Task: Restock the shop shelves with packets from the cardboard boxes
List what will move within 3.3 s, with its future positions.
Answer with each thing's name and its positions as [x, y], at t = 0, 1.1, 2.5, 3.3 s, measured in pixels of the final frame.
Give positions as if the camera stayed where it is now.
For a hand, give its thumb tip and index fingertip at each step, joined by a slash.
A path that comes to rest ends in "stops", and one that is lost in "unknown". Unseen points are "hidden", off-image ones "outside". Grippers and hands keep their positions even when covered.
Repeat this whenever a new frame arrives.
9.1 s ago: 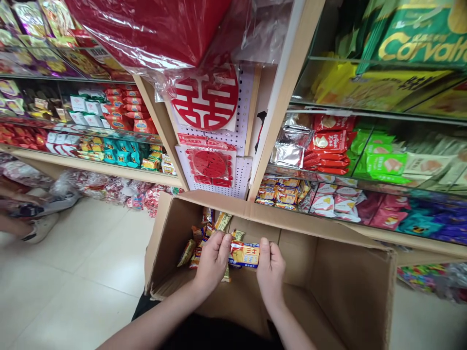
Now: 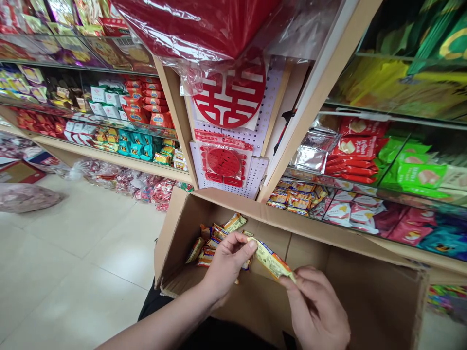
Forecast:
yellow and blue snack packet: [269, 259] [276, 273] [266, 275] [316, 207]
left hand: [256, 243]/[249, 246] [265, 260]/[261, 262] [252, 243]/[247, 260] [256, 205]/[251, 209]
right hand: [285, 284]/[286, 287] [292, 264]/[286, 269] [285, 257]/[281, 277] [313, 207]/[314, 205]

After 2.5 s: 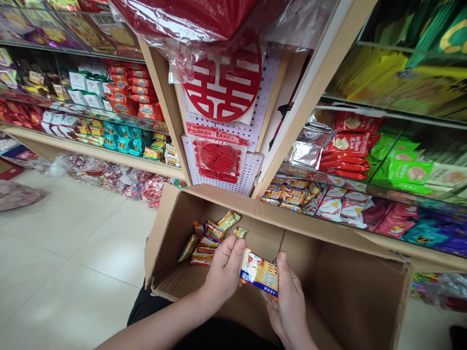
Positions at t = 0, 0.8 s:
yellow and blue snack packet: [260, 273] [309, 203]
left hand: [246, 241]/[241, 259] [250, 202]/[245, 206]
right hand: [279, 254]/[274, 273] [306, 204]/[308, 201]

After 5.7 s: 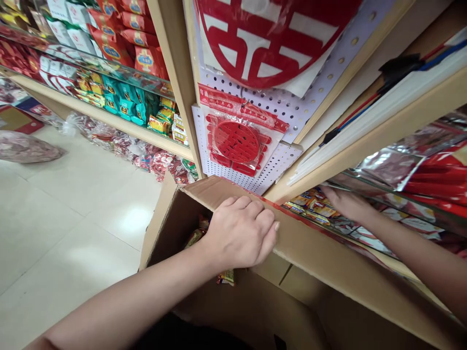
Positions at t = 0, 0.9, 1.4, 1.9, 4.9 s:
yellow and blue snack packet: hidden [238, 261] [276, 336] [286, 330] hidden
left hand: [278, 226]/[266, 222] [275, 228]/[264, 221] [277, 319]/[274, 311] [274, 285]/[287, 296] [264, 251]/[275, 237]
right hand: [323, 188]/[323, 187] [241, 271]/[242, 257] [285, 342]/[276, 317] [328, 325]/[290, 298] [309, 194]/[317, 191]

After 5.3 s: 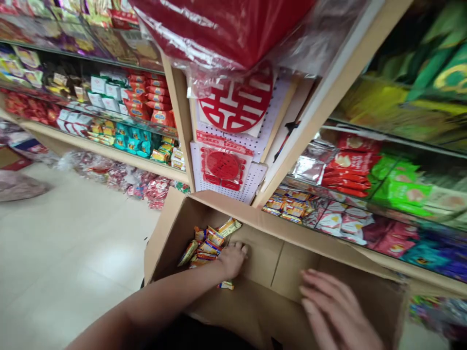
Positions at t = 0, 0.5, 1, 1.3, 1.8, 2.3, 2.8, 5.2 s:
yellow and blue snack packet: [237, 254] [245, 259] [267, 271] [278, 275] [310, 254] [312, 246] [309, 218] hidden
left hand: [242, 265]/[248, 252] [248, 261]/[244, 257] [264, 266]/[248, 266] [262, 246]/[259, 255] [290, 222]/[282, 229] [306, 216]/[294, 194] [282, 215]/[280, 196] [231, 202]/[235, 205]

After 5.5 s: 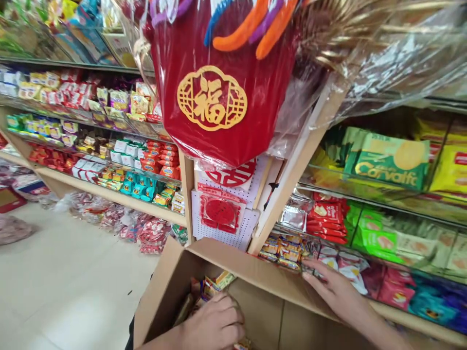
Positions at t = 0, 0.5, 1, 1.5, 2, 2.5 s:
yellow and blue snack packet: hidden hidden [212, 302] outside outside [329, 337]
left hand: [232, 326]/[249, 319] [202, 315]/[212, 307] [216, 316]/[215, 313] outside/[258, 342] outside/[268, 340] [267, 308]/[268, 296]
right hand: [305, 276]/[300, 265] outside outside [280, 326]/[273, 346] outside/[271, 349] [319, 348]/[323, 322]

